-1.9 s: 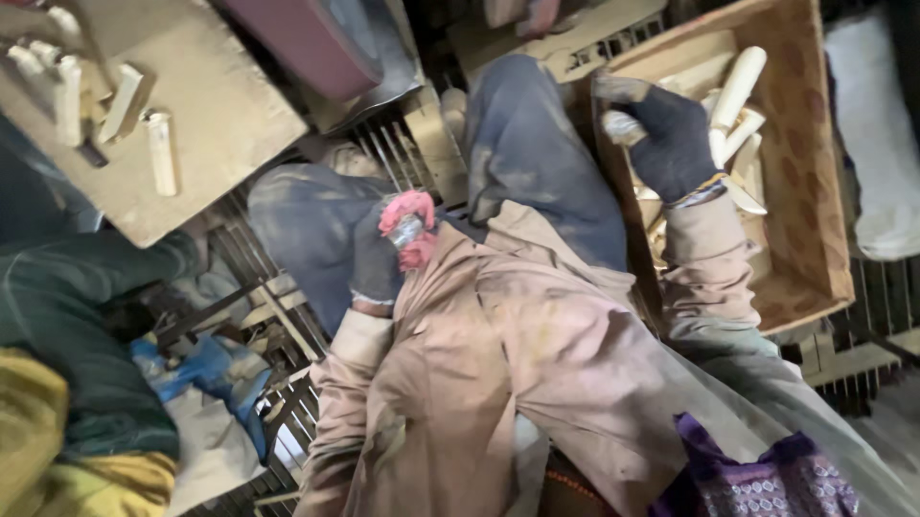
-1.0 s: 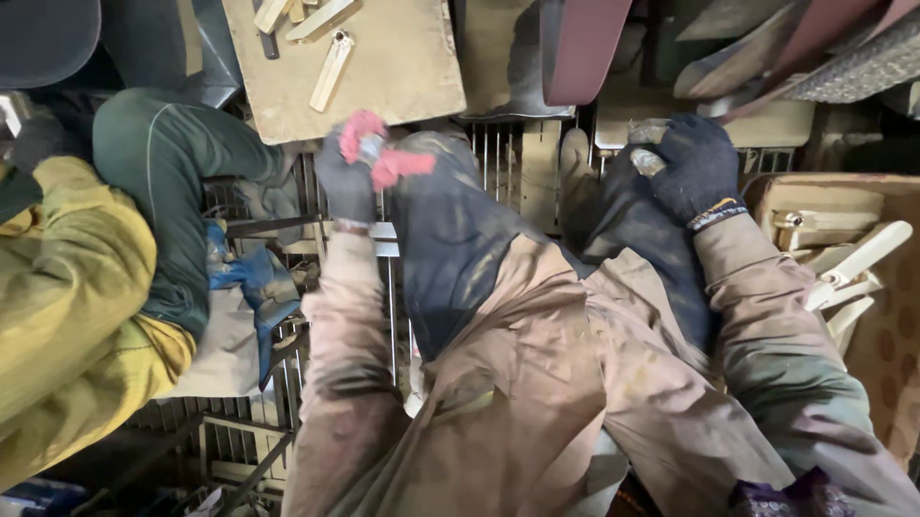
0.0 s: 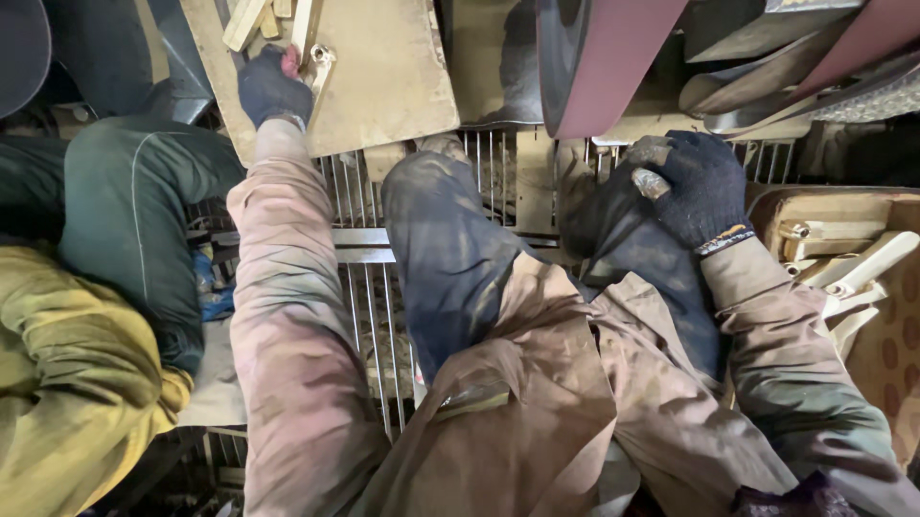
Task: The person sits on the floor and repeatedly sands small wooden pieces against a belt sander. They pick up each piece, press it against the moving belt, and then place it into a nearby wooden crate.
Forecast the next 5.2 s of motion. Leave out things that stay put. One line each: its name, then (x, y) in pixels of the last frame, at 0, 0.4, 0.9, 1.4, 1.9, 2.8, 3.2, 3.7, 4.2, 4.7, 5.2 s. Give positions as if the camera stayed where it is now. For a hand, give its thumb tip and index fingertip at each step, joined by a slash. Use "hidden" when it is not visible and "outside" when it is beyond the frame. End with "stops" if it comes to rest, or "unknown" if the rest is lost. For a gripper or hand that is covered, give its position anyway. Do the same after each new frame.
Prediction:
brass-coloured lever handle: (302, 24) (304, 24) (328, 60) (356, 102) (388, 153) (627, 270) (633, 290) (591, 284) (565, 188) (531, 137) (533, 131)
pink rag: (292, 62) (294, 62) (279, 20) outside (322, 187) (439, 286) (424, 278) (514, 286) (497, 205) (489, 154) (491, 149)
left hand: (287, 52)/(289, 62) (290, 54)/(286, 62) (274, 16)/(282, 21) outside (301, 162)/(308, 145) (456, 288)/(426, 258) (428, 276)/(412, 253) (526, 285)/(527, 258) (500, 197)/(504, 180) (490, 136)/(493, 127) (494, 134)/(496, 123)
right hand: (636, 176)/(633, 158) (635, 174)/(634, 154) (639, 175)/(636, 158) (652, 192)/(654, 172) (649, 217)/(654, 187) (672, 277)/(647, 249) (667, 298)/(642, 268) (636, 318)/(614, 271) (600, 210)/(590, 194) (575, 141)/(567, 144) (575, 135)/(567, 138)

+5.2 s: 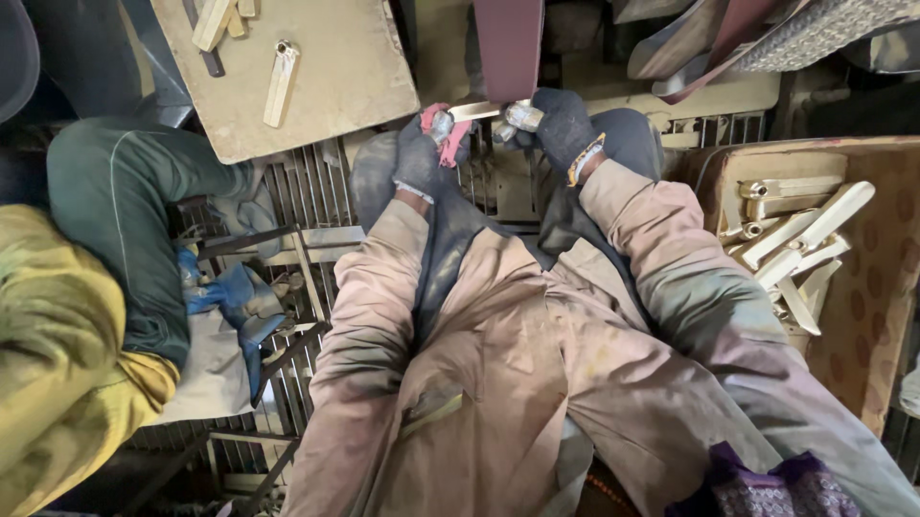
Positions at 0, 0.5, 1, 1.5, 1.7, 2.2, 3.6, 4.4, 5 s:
brass-coloured lever handle: (476, 111) (498, 108) (518, 107) (499, 163) (484, 136) (478, 116) (475, 110) (482, 105) (489, 102)
pink rag: (446, 134) (463, 132) (471, 132) (445, 186) (431, 163) (435, 140) (444, 133) (451, 127) (455, 129)
left hand: (446, 118)/(448, 108) (461, 119)/(463, 102) (475, 114)/(477, 101) (438, 179)/(447, 153) (428, 149)/(434, 133) (433, 123)/(434, 110) (441, 113)/(442, 102) (451, 115)/(451, 101) (455, 109)/(456, 101)
right hand: (512, 110)/(507, 113) (526, 111)/(520, 112) (542, 122)/(535, 117) (532, 196)/(524, 179) (514, 157)/(508, 141) (500, 127)/(498, 128) (502, 112)/(500, 113) (510, 107)/(507, 108) (513, 106)/(510, 104)

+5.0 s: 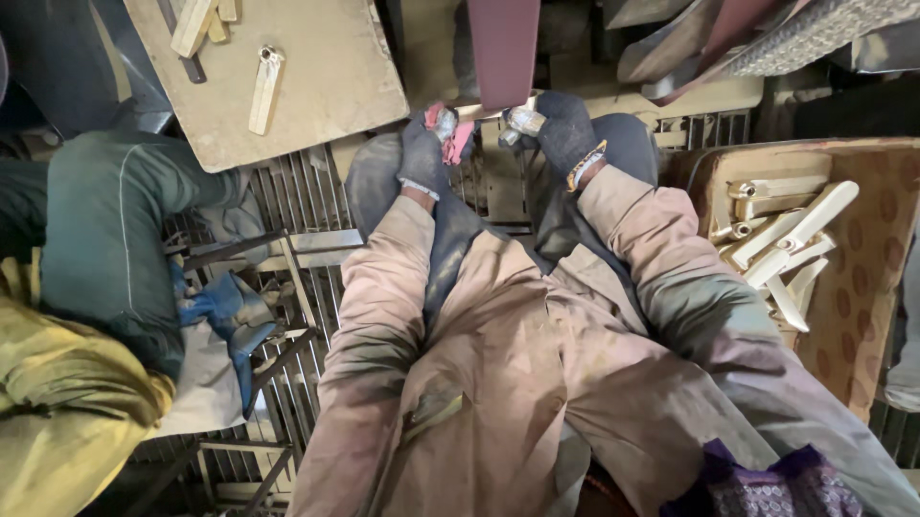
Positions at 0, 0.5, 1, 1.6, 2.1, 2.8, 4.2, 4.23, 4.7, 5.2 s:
brass-coloured lever handle: (486, 109) (493, 109) (520, 155) (525, 118) (521, 106) (514, 103) (498, 107) (498, 107) (498, 108) (512, 130)
pink rag: (450, 135) (455, 134) (465, 177) (474, 143) (478, 130) (472, 128) (463, 134) (463, 134) (457, 133) (463, 164)
left hand: (450, 115)/(451, 107) (446, 117)/(449, 103) (462, 172)/(471, 153) (472, 132)/(481, 113) (480, 111)/(481, 104) (473, 112)/(472, 103) (458, 117)/(461, 99) (459, 117)/(462, 100) (453, 121)/(456, 102) (461, 155)/(466, 134)
right hand: (511, 114)/(508, 112) (519, 116)/(515, 113) (546, 168)/(540, 150) (560, 118)/(555, 103) (552, 105)/(546, 90) (544, 100)/(537, 84) (531, 95)/(525, 82) (531, 94)/(525, 81) (528, 105)/(525, 84) (529, 138)/(533, 122)

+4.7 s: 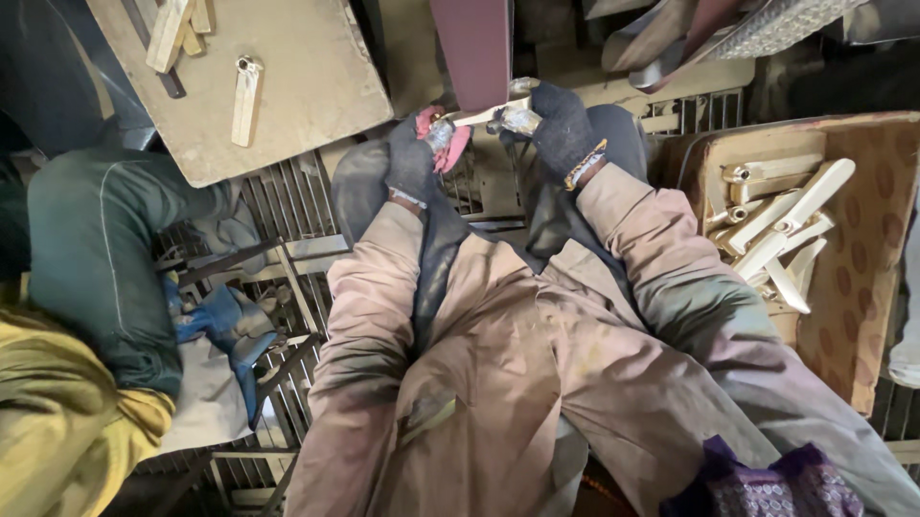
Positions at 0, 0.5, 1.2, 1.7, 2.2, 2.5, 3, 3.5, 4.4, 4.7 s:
brass-coloured lever handle: (482, 115) (495, 138) (531, 229) (515, 115) (512, 106) (508, 104) (502, 103) (496, 103) (537, 204) (544, 214)
pink rag: (444, 141) (450, 174) (474, 259) (468, 144) (470, 135) (465, 135) (459, 133) (456, 133) (479, 243) (482, 248)
left hand: (439, 130)/(441, 110) (448, 165)/(451, 143) (474, 252)/(486, 224) (466, 128)/(472, 112) (469, 117)/(469, 102) (471, 122)/(469, 103) (460, 119)/(465, 101) (455, 120)/(454, 105) (500, 240)/(498, 216) (500, 256)/(495, 221)
right hand: (509, 113)/(505, 91) (511, 146)/(515, 130) (559, 244)/(545, 208) (542, 123)/(536, 105) (541, 104)/(535, 91) (534, 103)/(529, 82) (525, 102)/(519, 83) (524, 101)/(520, 79) (575, 218)/(553, 177) (584, 236)/(566, 186)

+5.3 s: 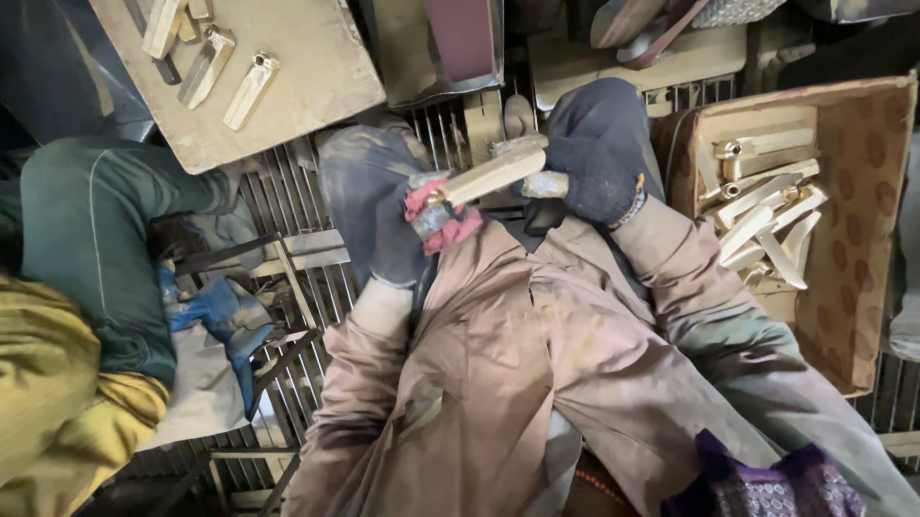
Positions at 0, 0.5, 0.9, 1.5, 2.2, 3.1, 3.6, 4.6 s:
brass-coloured lever handle: (493, 174) (454, 93) (451, 93) (449, 93) (512, 163) (557, 153) (778, 182) (778, 182)
pink rag: (440, 218) (410, 126) (412, 125) (412, 127) (464, 215) (482, 213) (477, 211) (323, 193)
left hand: (425, 197)/(446, 181) (402, 110)/(409, 95) (398, 103)/(409, 95) (398, 101)/(408, 94) (473, 205)/(478, 179) (488, 206)/(495, 181) (479, 204)/(485, 190) (344, 198)/(307, 171)
right hand: (528, 187)/(518, 158) (487, 103)/(479, 102) (474, 92)/(467, 93) (476, 90)/(469, 97) (541, 138)/(527, 126) (619, 119)/(581, 93) (847, 174)/(857, 146) (545, 117)/(540, 77)

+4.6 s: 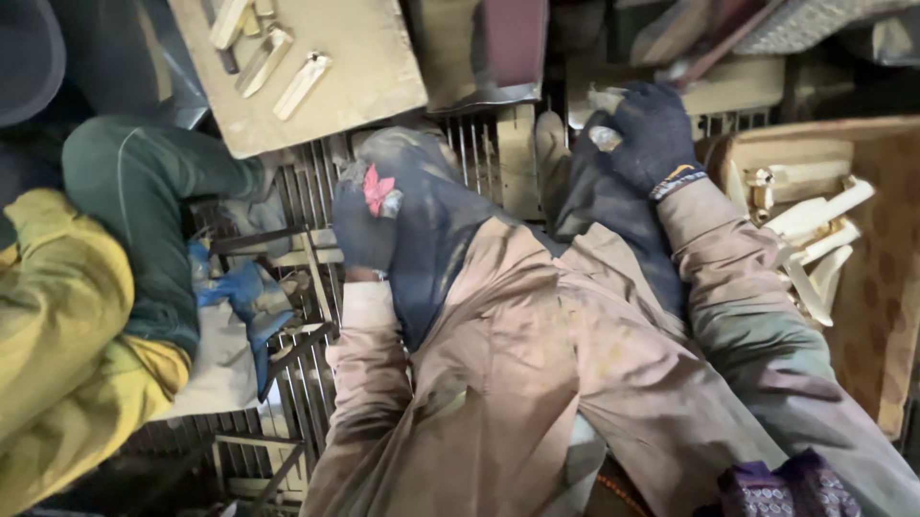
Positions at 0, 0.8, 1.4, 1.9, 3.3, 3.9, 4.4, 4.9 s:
brass-coloured lever handle: (302, 86) (312, 74) (324, 89) (344, 164) (527, 199) (497, 112) (484, 100) (484, 96)
pink rag: (377, 190) (293, 101) (321, 114) (337, 211) (468, 222) (453, 147) (450, 133) (451, 130)
left hand: (395, 196)/(365, 167) (299, 102)/(279, 85) (320, 115)/(317, 115) (344, 201)/(347, 191) (477, 219)/(483, 200) (458, 128)/(461, 118) (451, 112)/(456, 108) (450, 108)/(456, 102)
right hand: (595, 136)/(594, 99) (587, 109)/(594, 96) (580, 107)/(580, 93) (592, 114)/(597, 97) (557, 217)/(541, 185) (524, 111)/(516, 112) (510, 93)/(511, 100) (510, 93)/(515, 99)

